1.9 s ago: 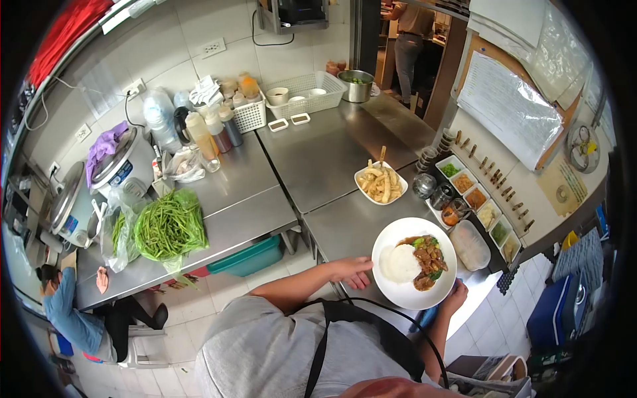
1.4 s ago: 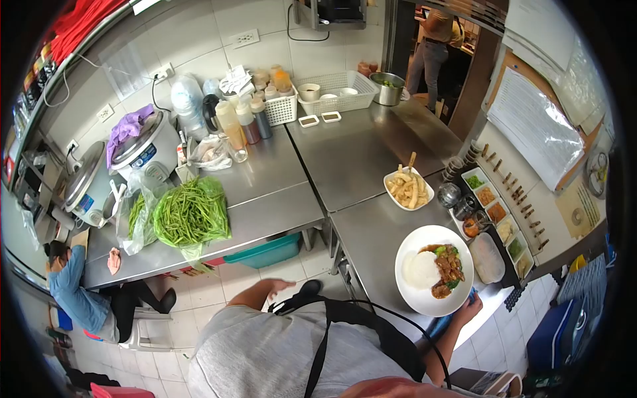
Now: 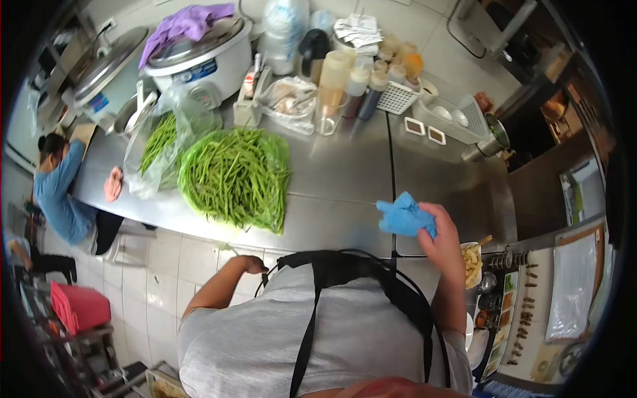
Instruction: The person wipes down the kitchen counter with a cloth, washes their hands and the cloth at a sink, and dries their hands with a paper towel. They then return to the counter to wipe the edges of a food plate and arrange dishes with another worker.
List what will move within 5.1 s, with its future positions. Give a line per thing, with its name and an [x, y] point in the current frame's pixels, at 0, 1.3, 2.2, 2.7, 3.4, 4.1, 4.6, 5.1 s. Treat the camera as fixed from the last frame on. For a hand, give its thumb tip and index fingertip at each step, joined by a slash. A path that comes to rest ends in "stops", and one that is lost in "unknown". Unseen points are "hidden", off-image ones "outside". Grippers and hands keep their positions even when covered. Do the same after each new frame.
blue cleaning cloth: [405, 217] [361, 216] [343, 161] [351, 159] [352, 158] [352, 156] [350, 155] hidden
left hand: [268, 271]/[266, 268] [339, 208]/[338, 192] [362, 177]/[362, 159] [369, 175]/[371, 156] stops
right hand: [424, 229]/[424, 209] [392, 219]/[396, 210] [404, 283]/[405, 273] [398, 317]/[391, 313] [441, 313]/[437, 306] [426, 315]/[421, 309] [423, 310]/[417, 304] [421, 307]/[415, 303]

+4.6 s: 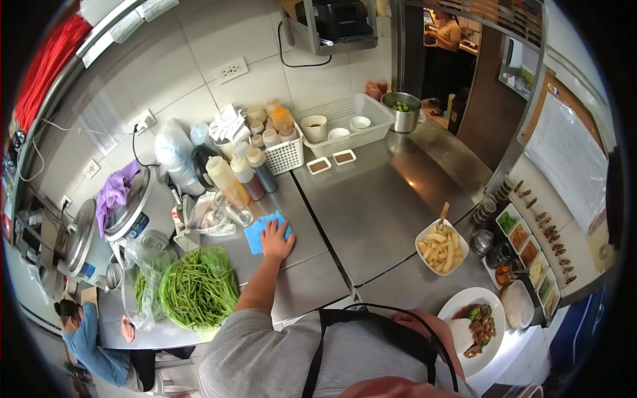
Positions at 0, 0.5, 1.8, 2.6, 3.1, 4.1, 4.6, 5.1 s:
white plate of rice and stir-fry: [471, 330] [471, 330] [471, 330] [471, 330] [471, 330] [471, 330] [462, 330] [460, 302]
square white bowl of fries: [442, 248] [442, 248] [441, 247] [432, 173] [431, 165] stops
right hand: [396, 325]/[391, 321] [391, 323]/[387, 321] [445, 270]/[442, 268] [432, 187]/[428, 186] [430, 198]/[432, 198] [486, 328]/[495, 316] [492, 357]/[490, 353] [486, 327]/[487, 321]

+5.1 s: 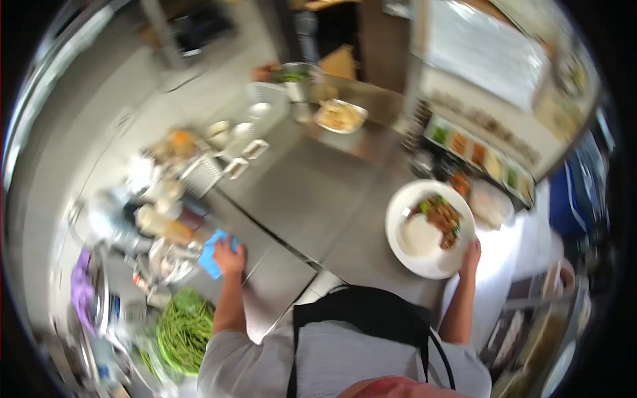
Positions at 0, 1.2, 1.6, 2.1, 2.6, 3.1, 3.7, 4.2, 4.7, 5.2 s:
blue cleaning cloth: [216, 253] [219, 252] [220, 250] [219, 252] [203, 258] [234, 276] [234, 286] [245, 287] [252, 280] [252, 280]
white plate of rice and stir-fry: [430, 229] [413, 213] stops
white soup bowl on a saucer: hidden hidden hidden [246, 205] [246, 205] [246, 205] [246, 205] [246, 205] [249, 203] [259, 198]
wooden clothespin: hidden [470, 110] [457, 106] [409, 164] stops
left hand: [240, 246]/[228, 237] [240, 245]/[228, 236] [239, 244]/[228, 234] [239, 244]/[228, 235] [230, 187]/[217, 178] [276, 198]/[269, 186] [279, 272]/[262, 261] [270, 270]/[254, 263] [224, 217]/[230, 213] [239, 216]/[239, 211]
right hand: [470, 240]/[468, 234] [471, 114]/[470, 112] [462, 103]/[462, 102] [412, 152]/[414, 151] [410, 151]/[407, 136] [415, 180]/[408, 162] [426, 185]/[420, 168] [433, 192]/[427, 175] [441, 198]/[437, 179] [434, 193]/[430, 177]

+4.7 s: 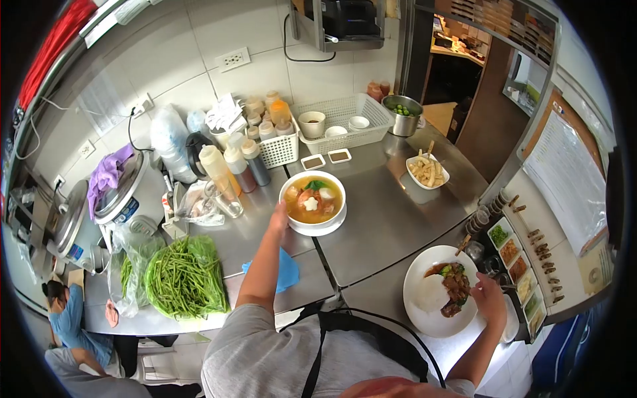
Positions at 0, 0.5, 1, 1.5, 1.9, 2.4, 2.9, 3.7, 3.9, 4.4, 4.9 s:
white soup bowl on a saucer: [313, 202] [326, 203] [365, 210] [386, 216] [396, 219] [399, 221] [395, 220] [393, 220] [395, 220] stops
small metal spoon: hidden hidden hidden hidden hidden hidden [508, 235] [412, 224] [467, 201] [505, 238] [502, 233]
left hand: [283, 200]/[288, 199] [298, 207]/[299, 203] [333, 214]/[333, 209] [356, 222]/[354, 215] [368, 227]/[365, 217] [367, 225]/[366, 218] [368, 227]/[365, 217] [365, 231]/[356, 216] stops
right hand: [474, 292]/[480, 274] [471, 284]/[475, 269] [507, 263]/[508, 258] [488, 234]/[491, 235] [500, 231]/[499, 232] [502, 245]/[501, 247] [514, 243]/[511, 238] [431, 243]/[426, 231] [472, 229]/[474, 216] [511, 249]/[511, 251] [512, 246]/[515, 245]

